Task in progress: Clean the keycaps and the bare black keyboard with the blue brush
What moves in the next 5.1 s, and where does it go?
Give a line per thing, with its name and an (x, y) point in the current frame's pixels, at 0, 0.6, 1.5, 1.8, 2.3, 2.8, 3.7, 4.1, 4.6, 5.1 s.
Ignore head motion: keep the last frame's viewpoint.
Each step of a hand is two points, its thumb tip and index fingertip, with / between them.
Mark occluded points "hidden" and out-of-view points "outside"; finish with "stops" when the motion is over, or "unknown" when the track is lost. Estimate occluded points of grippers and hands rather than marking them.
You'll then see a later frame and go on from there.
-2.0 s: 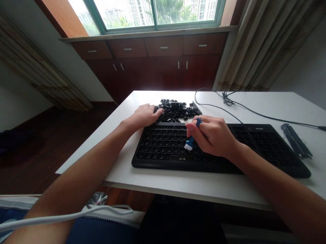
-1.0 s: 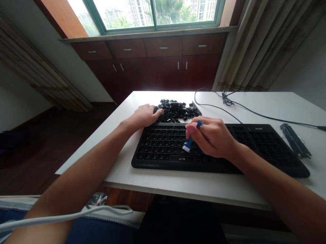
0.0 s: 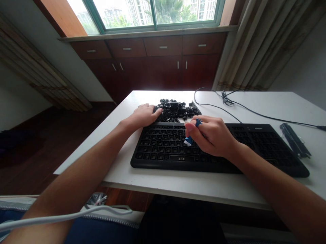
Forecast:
right hand: (187, 127)/(191, 139) (185, 128)/(191, 140) (185, 128)/(192, 140) (186, 128)/(192, 140) (186, 128)/(193, 139) (185, 128)/(193, 140) (185, 127)/(191, 137) (186, 126)/(192, 137) (188, 125)/(190, 138) (187, 124)/(187, 132)

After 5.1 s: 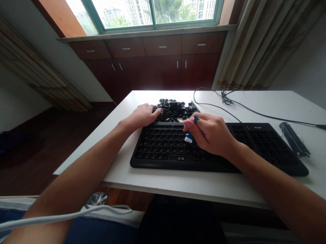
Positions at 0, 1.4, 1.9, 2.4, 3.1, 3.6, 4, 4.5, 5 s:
right hand: (186, 124)/(186, 131) (186, 125)/(192, 136) (186, 125)/(194, 137) (185, 126)/(193, 137) (184, 127)/(195, 137) (187, 125)/(190, 138) (185, 123)/(188, 132) (186, 124)/(189, 136) (189, 123)/(189, 136)

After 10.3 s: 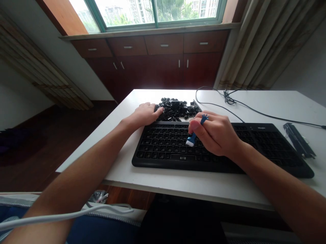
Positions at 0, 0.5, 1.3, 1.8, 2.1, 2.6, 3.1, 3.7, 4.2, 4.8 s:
blue cleaning brush: (196, 131) (195, 130) (196, 134) (196, 131) (197, 133) (195, 129) (195, 138) (197, 131) (197, 130) (191, 134)

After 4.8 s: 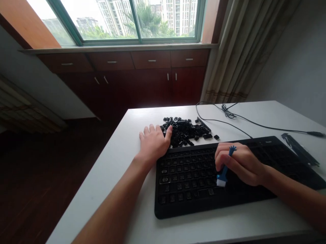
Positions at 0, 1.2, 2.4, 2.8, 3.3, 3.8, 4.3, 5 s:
blue cleaning brush: (226, 167) (237, 170) (233, 163) (243, 171) (239, 168) (235, 174) (234, 167) (237, 172)
right hand: (224, 158)/(223, 173) (234, 159)/(234, 174) (232, 161)/(230, 168) (241, 161)/(235, 176) (239, 160)/(232, 171) (231, 167)/(231, 175) (234, 162)/(227, 169) (236, 166)/(231, 173)

